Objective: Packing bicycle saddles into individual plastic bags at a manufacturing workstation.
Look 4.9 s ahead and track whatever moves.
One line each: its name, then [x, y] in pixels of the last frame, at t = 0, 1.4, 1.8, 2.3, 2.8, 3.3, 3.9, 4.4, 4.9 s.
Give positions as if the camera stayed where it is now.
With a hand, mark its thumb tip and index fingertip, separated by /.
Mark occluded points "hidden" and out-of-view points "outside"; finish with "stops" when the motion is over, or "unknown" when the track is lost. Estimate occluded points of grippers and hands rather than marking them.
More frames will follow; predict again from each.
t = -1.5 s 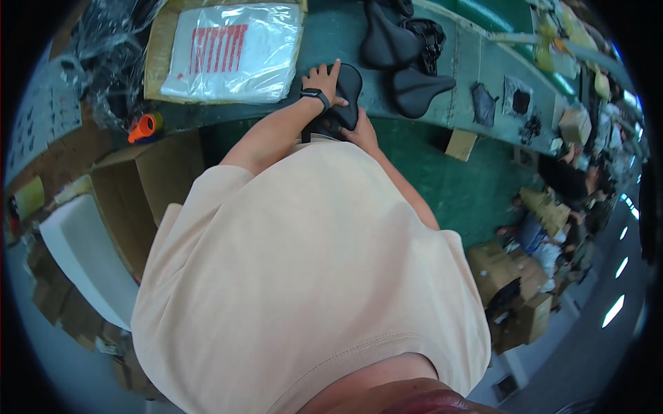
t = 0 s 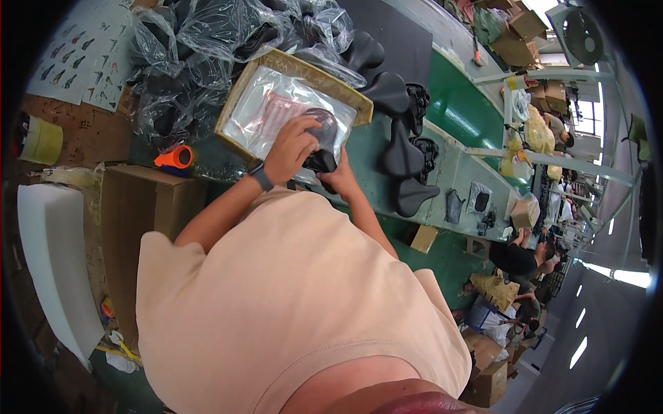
black bicycle saddle: [401, 154] [367, 191] [365, 177] [322, 140] [331, 33] [315, 22] stops
black bicycle saddle: [413, 195] [413, 195] [413, 195] [413, 195] [413, 195] [391, 181] [357, 196] [364, 162] [306, 134]
clear plastic bag with red print: hidden [283, 126] [285, 123] [291, 120] [330, 31] [319, 22] stops
clear plastic bag with red print: hidden hidden hidden hidden [326, 116] [321, 108] [299, 122] [292, 123] [321, 117]
left hand: [312, 142]/[312, 140] [326, 142]/[321, 142] [310, 134]/[311, 138] [316, 143]/[317, 140] [307, 39]/[309, 44] [317, 109]/[313, 111] [325, 146]/[320, 143] [297, 124]/[298, 129] [301, 98]/[300, 100]
right hand: [324, 170]/[338, 147] [370, 213]/[387, 202] [351, 192]/[350, 192] [327, 173]/[335, 157] [413, 137]/[429, 127] [407, 163]/[414, 175] [351, 218]/[370, 213] [339, 182]/[346, 174] [318, 164]/[326, 146]

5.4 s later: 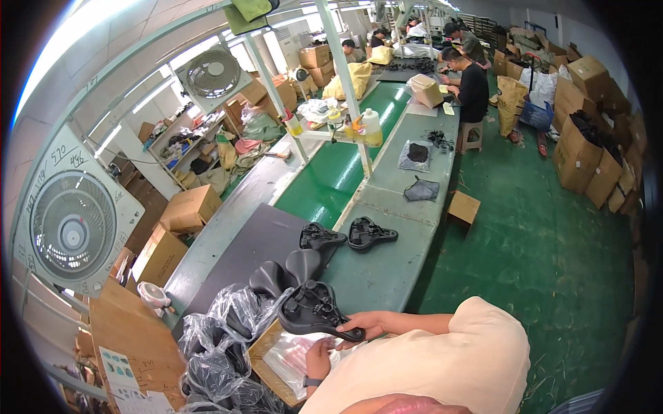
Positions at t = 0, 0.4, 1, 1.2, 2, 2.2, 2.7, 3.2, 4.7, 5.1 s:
black bicycle saddle: [314, 309] [313, 295] [300, 273] [295, 295] [209, 333] [213, 324] [218, 324] [218, 324] hidden hidden
black bicycle saddle: [304, 265] [304, 265] [304, 265] [304, 265] [297, 268] [301, 267] [374, 296] [407, 309] [309, 318] [332, 285]
clear plastic bag with red print: [298, 355] [304, 347] [280, 335] [287, 332] [209, 331] [214, 325] [218, 324] [218, 324] hidden hidden
clear plastic bag with red print: hidden hidden hidden hidden [311, 348] [311, 348] [308, 352] [314, 350] [295, 360] [300, 349]
left hand: [324, 344]/[329, 342] [312, 341]/[317, 337] [247, 355]/[252, 350] [264, 325]/[270, 327] [212, 365]/[215, 365] [231, 353]/[232, 352] [344, 322]/[337, 326] [340, 326]/[336, 329] [315, 364]/[316, 359] [302, 348]/[307, 344]
right hand: [340, 329]/[333, 331] [332, 318]/[328, 320] [320, 307]/[312, 301] [325, 314]/[311, 290] [301, 283]/[321, 267] [309, 293]/[322, 278] [389, 306]/[390, 313] [401, 324]/[402, 330] [341, 340]/[332, 334] [359, 320]/[347, 311]

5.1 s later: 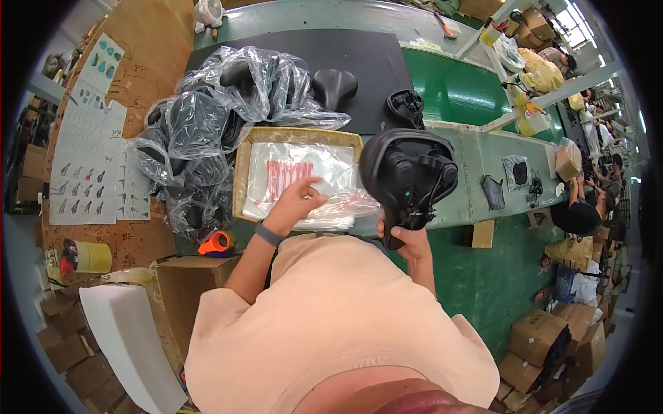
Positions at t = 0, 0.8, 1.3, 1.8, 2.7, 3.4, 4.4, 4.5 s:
black bicycle saddle: [408, 176] [378, 84] [285, 95] [314, 91] stops
black bicycle saddle: [405, 108] [405, 108] [399, 113] [387, 204] [346, 172] [365, 186] [265, 94] [271, 88]
clear plastic bag with red print: [316, 191] [380, 72] [286, 96] [317, 92] stops
clear plastic bag with red print: hidden [332, 149] [332, 149] [311, 173] [301, 198] [297, 175] [266, 93] [271, 89]
left hand: [313, 187]/[319, 188] [354, 130]/[356, 117] [242, 153]/[239, 151] [344, 187]/[335, 183] [326, 199]/[326, 203] [329, 163]/[331, 171] [256, 133]/[242, 124] [276, 143]/[268, 133]
right hand: [391, 229]/[386, 206] [378, 122]/[380, 117] [405, 134]/[420, 128] [387, 231]/[399, 224] [352, 219]/[346, 201] [374, 230]/[380, 196] [421, 179]/[435, 177] [410, 178]/[422, 178]

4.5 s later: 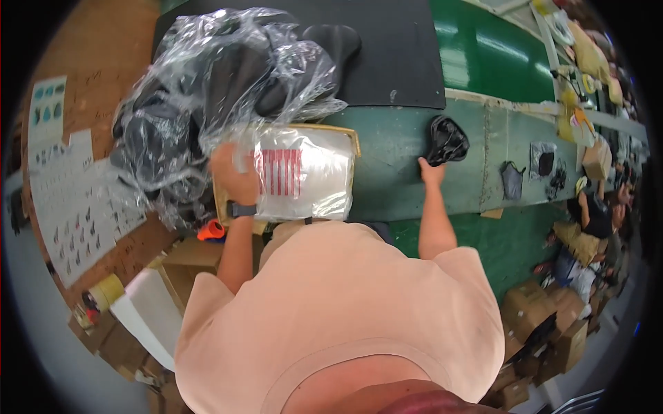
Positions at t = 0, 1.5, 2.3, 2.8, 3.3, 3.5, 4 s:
black bicycle saddle: [446, 141] [309, 186] [160, 88] [160, 79] [159, 86] stops
black bicycle saddle: [334, 45] [334, 45] [334, 45] [334, 44] [385, 110] [407, 175] [393, 244]
clear plastic bag with red print: [298, 173] [259, 230] [162, 99] [162, 85] stops
left hand: [248, 154]/[235, 146] [290, 225]/[293, 222] [150, 129]/[166, 110] [197, 144]/[184, 140] [316, 195]/[316, 172] [319, 196]/[314, 167] [339, 176]/[333, 175]
right hand: [421, 157]/[435, 156] [329, 212]/[336, 186] [318, 226]/[308, 207] [342, 56]/[364, 59] [387, 144]/[410, 123] [390, 198]/[412, 192] [394, 258]/[382, 249]

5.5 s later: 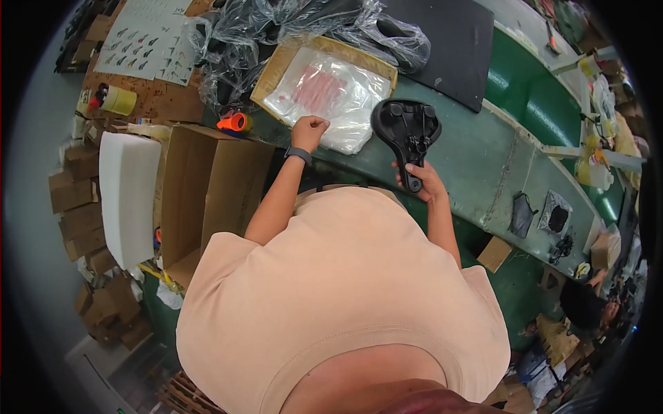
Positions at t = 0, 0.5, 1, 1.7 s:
black bicycle saddle: [406, 135] [320, 105] [219, 122] [171, 125]
clear plastic bag with red print: [328, 96] [297, 101] [228, 148] [169, 169]
left hand: [328, 126]/[322, 120] [285, 96]/[295, 103] [233, 152]/[236, 150] [150, 173]/[153, 171]
right hand: [408, 165]/[403, 155] [319, 148]/[316, 127] [226, 160]/[231, 142] [186, 154]/[186, 143]

